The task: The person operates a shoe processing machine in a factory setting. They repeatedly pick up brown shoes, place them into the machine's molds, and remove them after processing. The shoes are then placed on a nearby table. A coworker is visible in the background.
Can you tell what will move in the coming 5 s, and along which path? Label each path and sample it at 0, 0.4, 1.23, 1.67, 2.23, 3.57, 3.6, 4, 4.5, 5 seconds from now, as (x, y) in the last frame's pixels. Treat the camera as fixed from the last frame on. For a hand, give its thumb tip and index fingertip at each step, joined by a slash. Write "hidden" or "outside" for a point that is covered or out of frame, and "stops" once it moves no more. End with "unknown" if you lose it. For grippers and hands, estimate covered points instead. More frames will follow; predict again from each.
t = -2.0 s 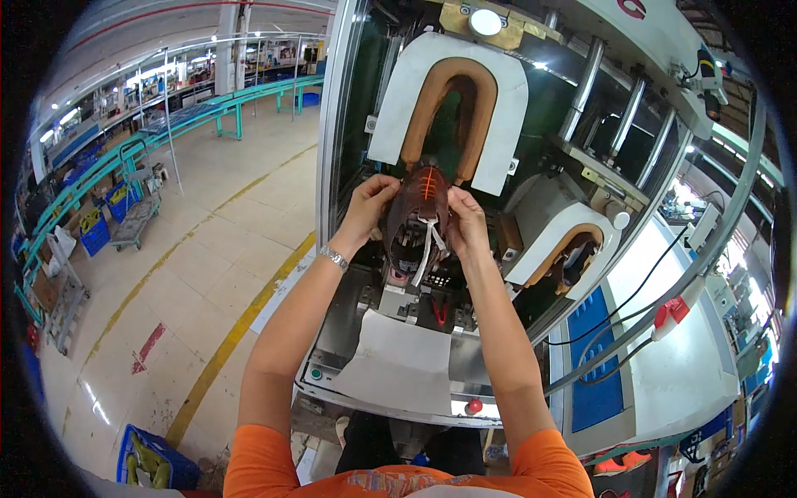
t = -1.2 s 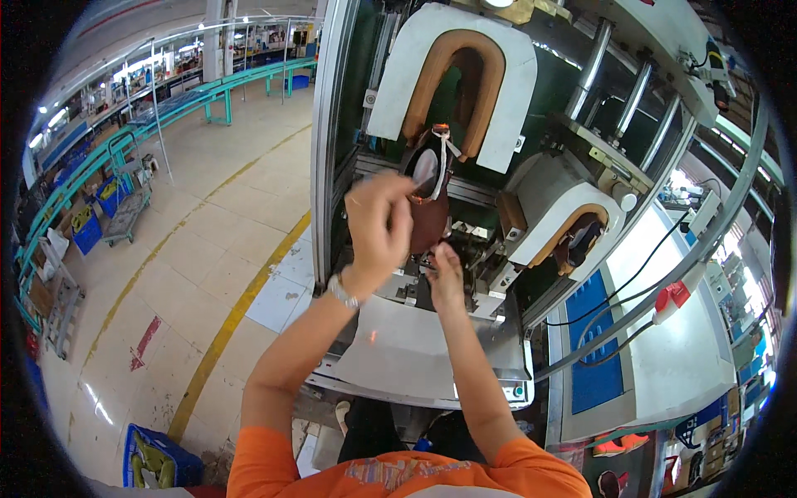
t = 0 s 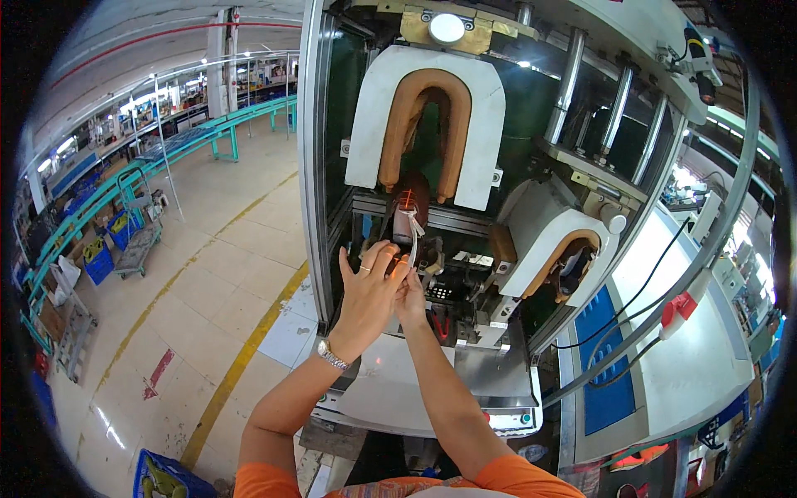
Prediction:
brown leather boot upper: (407, 222) (409, 222) (409, 237) stops
brown leather boot upper: (568, 266) (568, 266) (568, 266) (568, 266) (568, 266) (553, 447) (549, 453) (619, 497) (652, 462) (652, 462)
left hand: (388, 284)/(404, 260) (389, 288)/(404, 264) (317, 392)/(303, 376) (304, 389)/(289, 375) (372, 389)/(368, 374) (536, 441)/(538, 435) (538, 444)/(540, 444) (496, 465)/(497, 463) (445, 455)/(443, 451) (463, 452)/(460, 448)
right hand: (412, 269)/(405, 267) (412, 272)/(407, 267) (518, 366)/(510, 376) (573, 359)/(560, 366) (603, 328)/(605, 324) (571, 472)/(575, 460) (564, 478)/(567, 467) (641, 478)/(639, 483) (626, 478)/(627, 482) (641, 482)/(636, 482)

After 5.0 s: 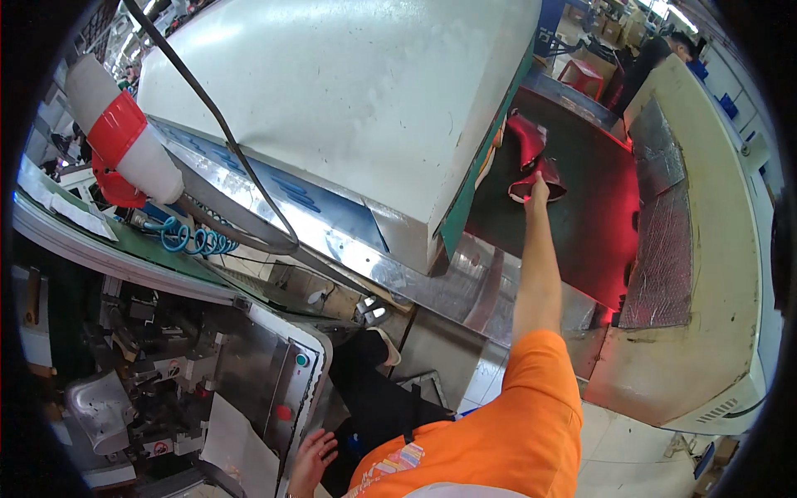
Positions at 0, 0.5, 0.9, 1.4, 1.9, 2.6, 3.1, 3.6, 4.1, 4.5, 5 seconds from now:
brown leather boot upper: (538, 184) (409, 420) (235, 497) outside (106, 410) (101, 442) (101, 418) (101, 403) (104, 403) (90, 400) (90, 400)
left hand: (320, 441)/(320, 431) (380, 420)/(416, 384) (304, 475)/(262, 444) (193, 479)/(188, 460) (93, 398)/(92, 387) (182, 454)/(136, 441) (185, 440)/(145, 428) (195, 443)/(152, 429) (190, 447)/(152, 432) (210, 483)/(180, 474) (250, 490)/(235, 484)
right hand: (540, 171)/(534, 174) (526, 450)/(490, 427) (275, 452)/(255, 422) (191, 446)/(192, 444) (75, 343)/(75, 342) (180, 386)/(167, 382) (180, 362)/(168, 356) (171, 348)/(160, 343) (166, 347)/(156, 348) (219, 319)/(212, 307) (323, 319)/(316, 286)

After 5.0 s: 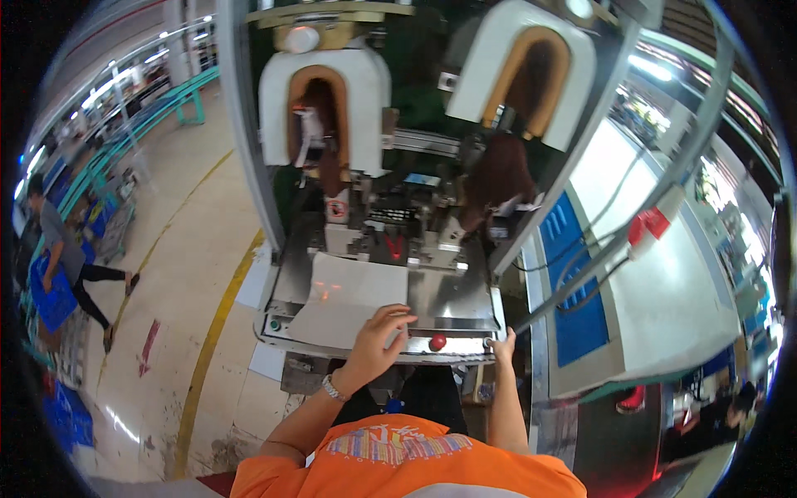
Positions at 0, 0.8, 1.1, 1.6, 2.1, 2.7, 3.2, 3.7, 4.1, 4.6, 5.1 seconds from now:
brown leather boot upper: (319, 134) (319, 134) (319, 134) (319, 134) (291, 192) (441, 321) (525, 424) (610, 414) (611, 407) (624, 400) (624, 393)
left hand: (402, 333)/(411, 318) (335, 329)/(338, 313) (353, 341)/(360, 327) (315, 324)/(319, 310) (269, 291)/(266, 270) (412, 320)/(415, 297) (507, 411)/(519, 394) (451, 383)/(458, 376) (401, 389)/(402, 382) (422, 387)/(422, 378) (442, 400)/(442, 404)
right hand: (488, 342)/(508, 328) (497, 325)/(506, 313) (449, 265)/(449, 260) (333, 118)/(334, 100) (360, 121)/(355, 107) (503, 318)/(493, 299) (533, 447)/(531, 430) (584, 412)/(596, 431) (582, 406)/(594, 408) (598, 396)/(598, 391) (519, 411)/(512, 411)

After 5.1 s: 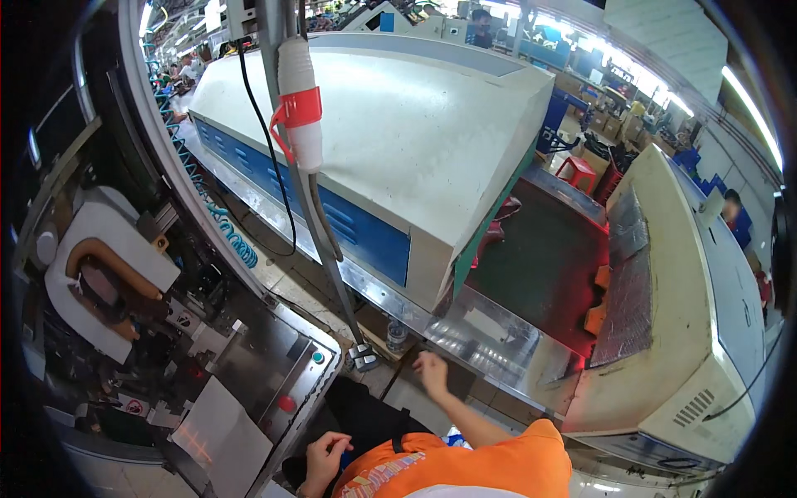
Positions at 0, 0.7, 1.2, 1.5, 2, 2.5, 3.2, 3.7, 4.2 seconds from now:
white sheet: (222, 438) (222, 438) (228, 431) (229, 429) (233, 424) (228, 430) (230, 426) (229, 428) (227, 433)
left hand: (345, 440)/(349, 441) (291, 444)/(268, 424) (282, 432)/(255, 407) (282, 427)/(258, 402) (274, 437)/(253, 413) (280, 440)/(262, 424) (268, 445)/(247, 426) (269, 447)/(245, 427) (281, 447)/(246, 425)
right hand: (423, 352)/(418, 357) (318, 336)/(322, 329) (318, 337)/(321, 332) (318, 337)/(321, 332) (319, 337)/(322, 331) (328, 334)/(329, 327) (322, 337)/(324, 329) (322, 340)/(322, 329) (311, 321)/(309, 312)

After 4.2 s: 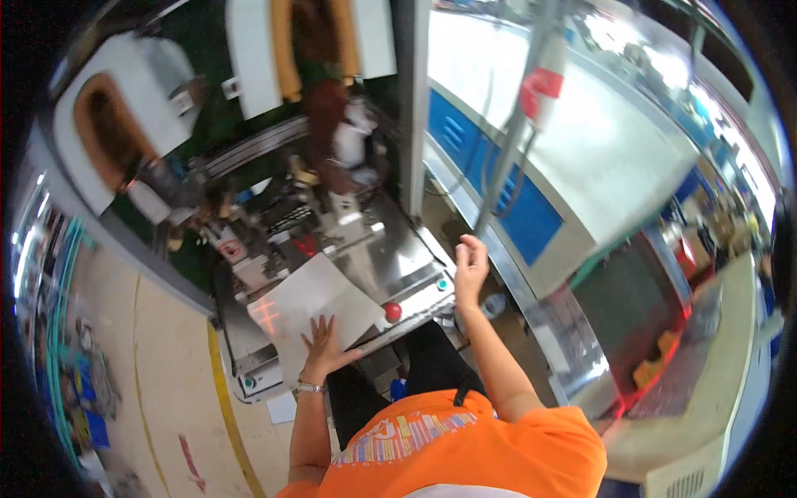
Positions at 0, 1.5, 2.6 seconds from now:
brown leather boot upper: (339, 134) (582, 348) (644, 251)
left hand: (356, 351)/(332, 318) (492, 339)/(489, 336) (458, 361)/(452, 355)
right hand: (462, 247)/(464, 239) (595, 332)/(595, 334) (529, 388)/(551, 369)

